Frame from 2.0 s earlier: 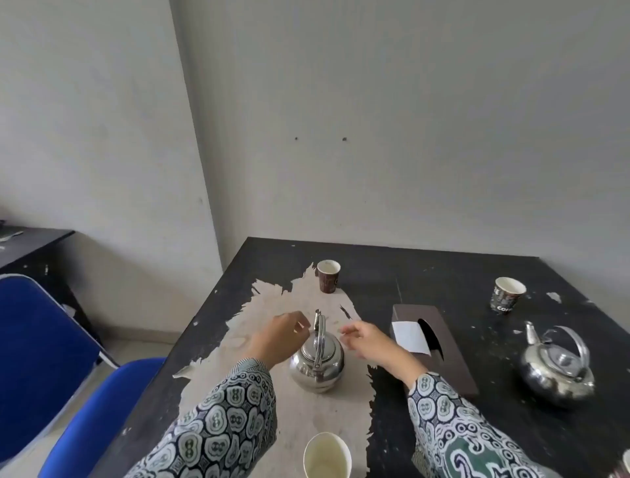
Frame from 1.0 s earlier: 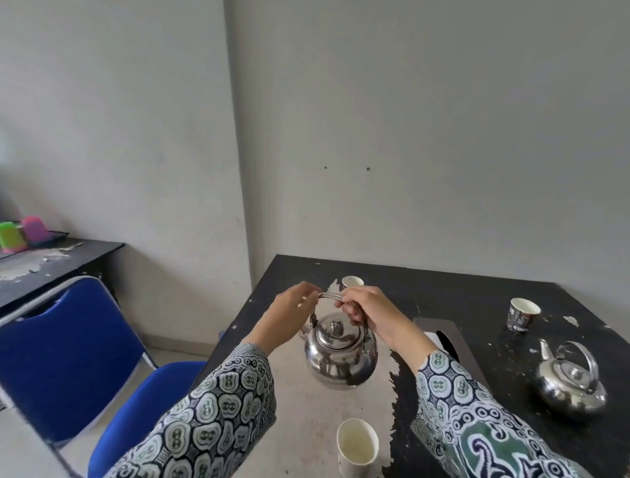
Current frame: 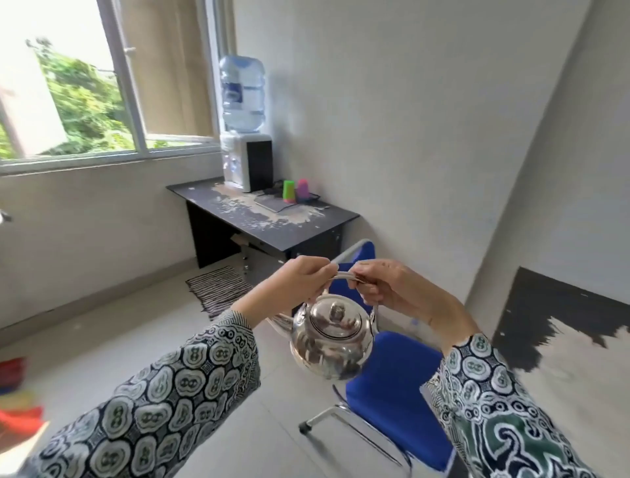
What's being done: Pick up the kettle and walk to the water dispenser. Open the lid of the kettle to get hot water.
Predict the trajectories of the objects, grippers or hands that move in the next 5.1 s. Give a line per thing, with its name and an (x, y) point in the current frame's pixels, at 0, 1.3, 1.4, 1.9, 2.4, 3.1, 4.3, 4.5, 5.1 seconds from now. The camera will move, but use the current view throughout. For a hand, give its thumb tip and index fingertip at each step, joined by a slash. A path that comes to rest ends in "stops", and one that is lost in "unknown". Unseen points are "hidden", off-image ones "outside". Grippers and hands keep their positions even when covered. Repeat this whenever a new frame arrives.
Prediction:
steel kettle with strainer: (333, 338) (187, 183) (183, 178) (190, 170) (203, 171) (212, 172) stops
round steel kettle lid: (336, 316) (189, 176) (185, 171) (192, 166) (204, 169) (214, 169) (217, 176) stops
left hand: (337, 266)/(326, 289) (189, 159)/(184, 167) (186, 156)/(180, 161) (195, 157)/(190, 161) (206, 162)/(205, 168) (218, 165)/(217, 170) (214, 176)/(223, 174) stops
right hand: (354, 269)/(349, 288) (191, 161)/(191, 166) (188, 158)/(189, 164) (195, 158)/(194, 162) (208, 164)/(206, 165) (218, 169)/(217, 169) (216, 175)/(223, 178) stops

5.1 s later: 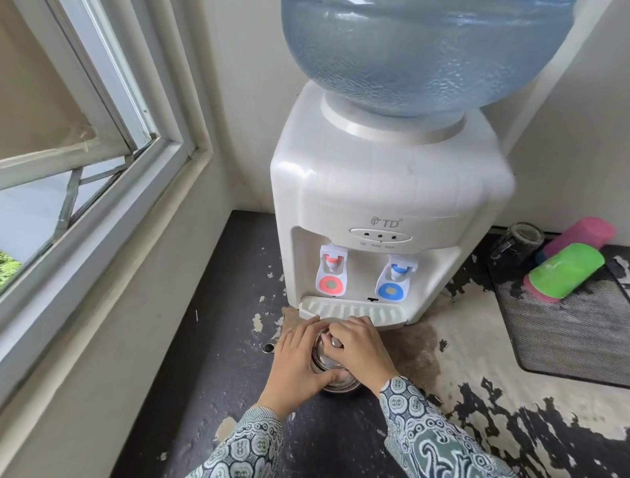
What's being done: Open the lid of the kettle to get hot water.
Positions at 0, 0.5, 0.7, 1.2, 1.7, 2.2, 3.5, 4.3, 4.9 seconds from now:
steel kettle with strainer: (335, 367) (335, 365) (335, 366) (335, 365) (335, 360) (334, 357) (327, 323) (320, 320) (324, 316)
round steel kettle lid: (333, 349) (334, 350) (335, 350) (334, 347) (345, 321) (397, 343) hidden (410, 358) (410, 358)
left hand: (354, 371)/(332, 319) (353, 371)/(326, 313) (354, 370)/(327, 313) (352, 373)/(328, 317) (350, 372)/(327, 319) (352, 372)/(328, 314) (338, 356)/(307, 288) (335, 347)/(300, 295) (333, 345)/(302, 291)
right hand: (327, 335)/(339, 348) (326, 332)/(337, 344) (326, 333)/(338, 344) (327, 333)/(338, 342) (345, 307)/(351, 330) (395, 345)/(401, 349) (346, 311)/(355, 292) (337, 296)/(329, 304) (339, 321)/(331, 307)

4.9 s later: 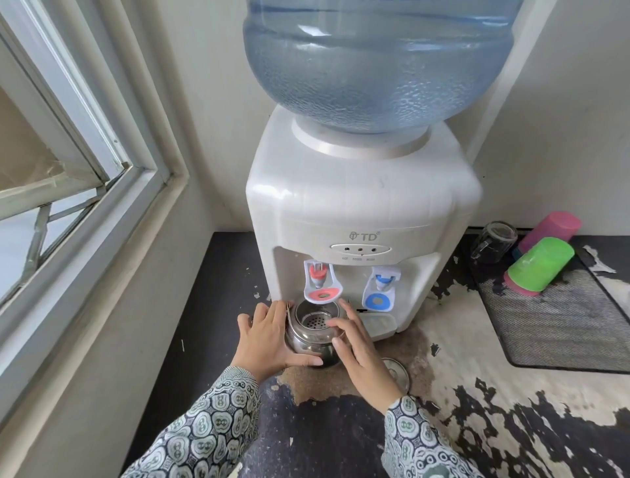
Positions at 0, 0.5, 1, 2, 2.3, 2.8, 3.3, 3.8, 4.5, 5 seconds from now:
steel kettle with strainer: (314, 333) (316, 334) (316, 335) (319, 333) (318, 332) (318, 334) (319, 334) (319, 335) (318, 335) (322, 349)
left hand: (325, 363)/(290, 309) (326, 362)/(289, 314) (324, 362)/(289, 303) (324, 364)/(288, 304) (322, 363)/(288, 304) (323, 364)/(289, 303) (323, 365)/(289, 306) (324, 366)/(290, 306) (324, 368)/(292, 302) (329, 392)/(292, 324)
right hand: (329, 337)/(320, 323) (332, 340)/(324, 326) (336, 342)/(326, 327) (345, 338)/(330, 328) (345, 335)/(330, 326) (345, 335)/(328, 332) (337, 289)/(327, 309) (331, 291)/(338, 309) (340, 322)/(348, 310) (343, 355)/(352, 339)

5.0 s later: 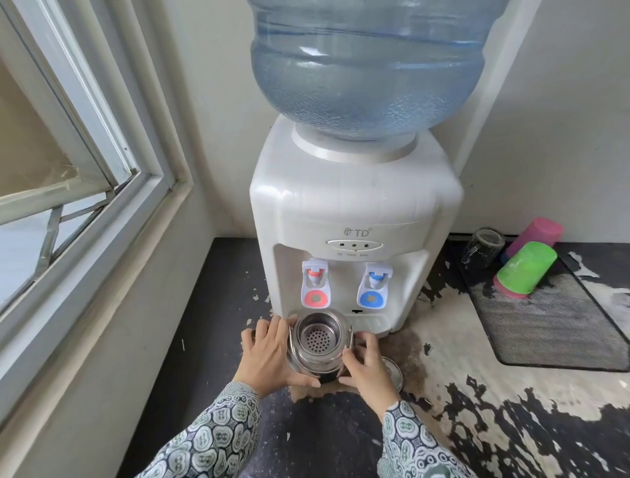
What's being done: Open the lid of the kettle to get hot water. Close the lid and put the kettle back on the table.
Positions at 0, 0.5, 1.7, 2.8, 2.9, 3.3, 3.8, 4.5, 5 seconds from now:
steel kettle with strainer: (319, 345) (322, 392) (314, 399) (310, 394) (312, 394) (316, 398) (323, 397) outside hidden
round steel kettle lid: (390, 375) (390, 375) (318, 376) (315, 379) (318, 380) (318, 384) (324, 384) outside hidden
left hand: (325, 384)/(290, 322) (330, 443)/(290, 376) (328, 434)/(292, 350) (326, 433)/(293, 351) (323, 430)/(292, 350) (314, 437)/(294, 350) (319, 395)/(299, 353) outside unknown
right hand: (339, 350)/(347, 336) (344, 402)/(351, 384) (319, 378)/(319, 360) (302, 405)/(304, 356) (300, 426)/(305, 359) (313, 427)/(305, 368) (336, 374)/(337, 373) outside unknown

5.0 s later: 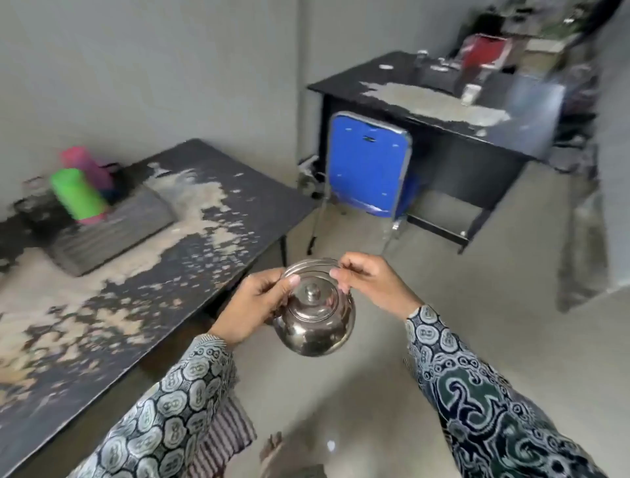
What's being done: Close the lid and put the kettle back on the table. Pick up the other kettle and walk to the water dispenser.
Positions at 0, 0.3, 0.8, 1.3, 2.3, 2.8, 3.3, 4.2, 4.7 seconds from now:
steel kettle with strainer: (314, 314) (438, 283) (539, 212) (588, 162) (529, 84) (488, 58) (448, 80) (434, 84) (434, 84)
round steel kettle lid: (313, 296) (446, 265) (550, 198) (597, 150) (530, 75) (488, 52) (449, 75) (434, 78) (434, 78)
left hand: (299, 277)/(303, 295) (448, 238)/(438, 255) (561, 172)/(550, 182) (616, 120)/(595, 136) (538, 55)/(531, 55) (496, 70)/(492, 56) (458, 89)/(453, 77) (462, 75)/(455, 71) (493, 29)/(488, 30)
right hand: (328, 270)/(339, 283) (476, 245)/(483, 261) (582, 179)/(590, 185) (624, 133)/outside (547, 62)/(543, 60) (497, 41)/(499, 37) (456, 65)/(455, 63) (464, 52)/(460, 54) (503, 18)/(501, 18)

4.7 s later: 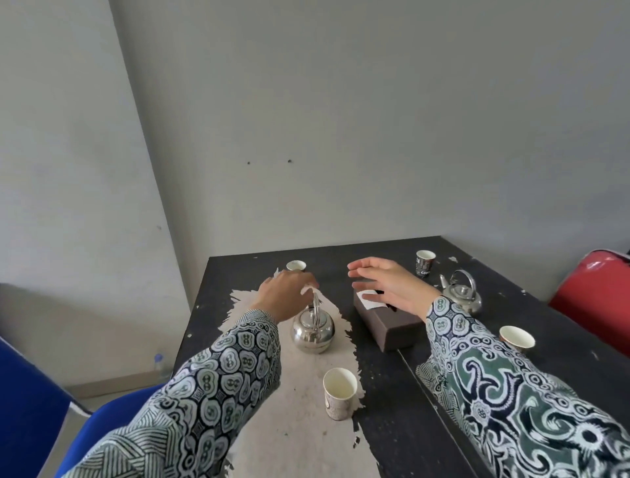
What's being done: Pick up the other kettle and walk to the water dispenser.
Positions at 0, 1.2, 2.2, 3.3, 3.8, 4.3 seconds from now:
steel kettle with arched handle: (461, 299) (462, 302) (429, 293) outside hidden hidden
left hand: (311, 288)/(318, 284) (445, 277)/(446, 277) (420, 262)/(418, 252) unknown
right hand: (357, 270)/(348, 269) (489, 281)/(483, 281) (450, 251)/(448, 255) unknown

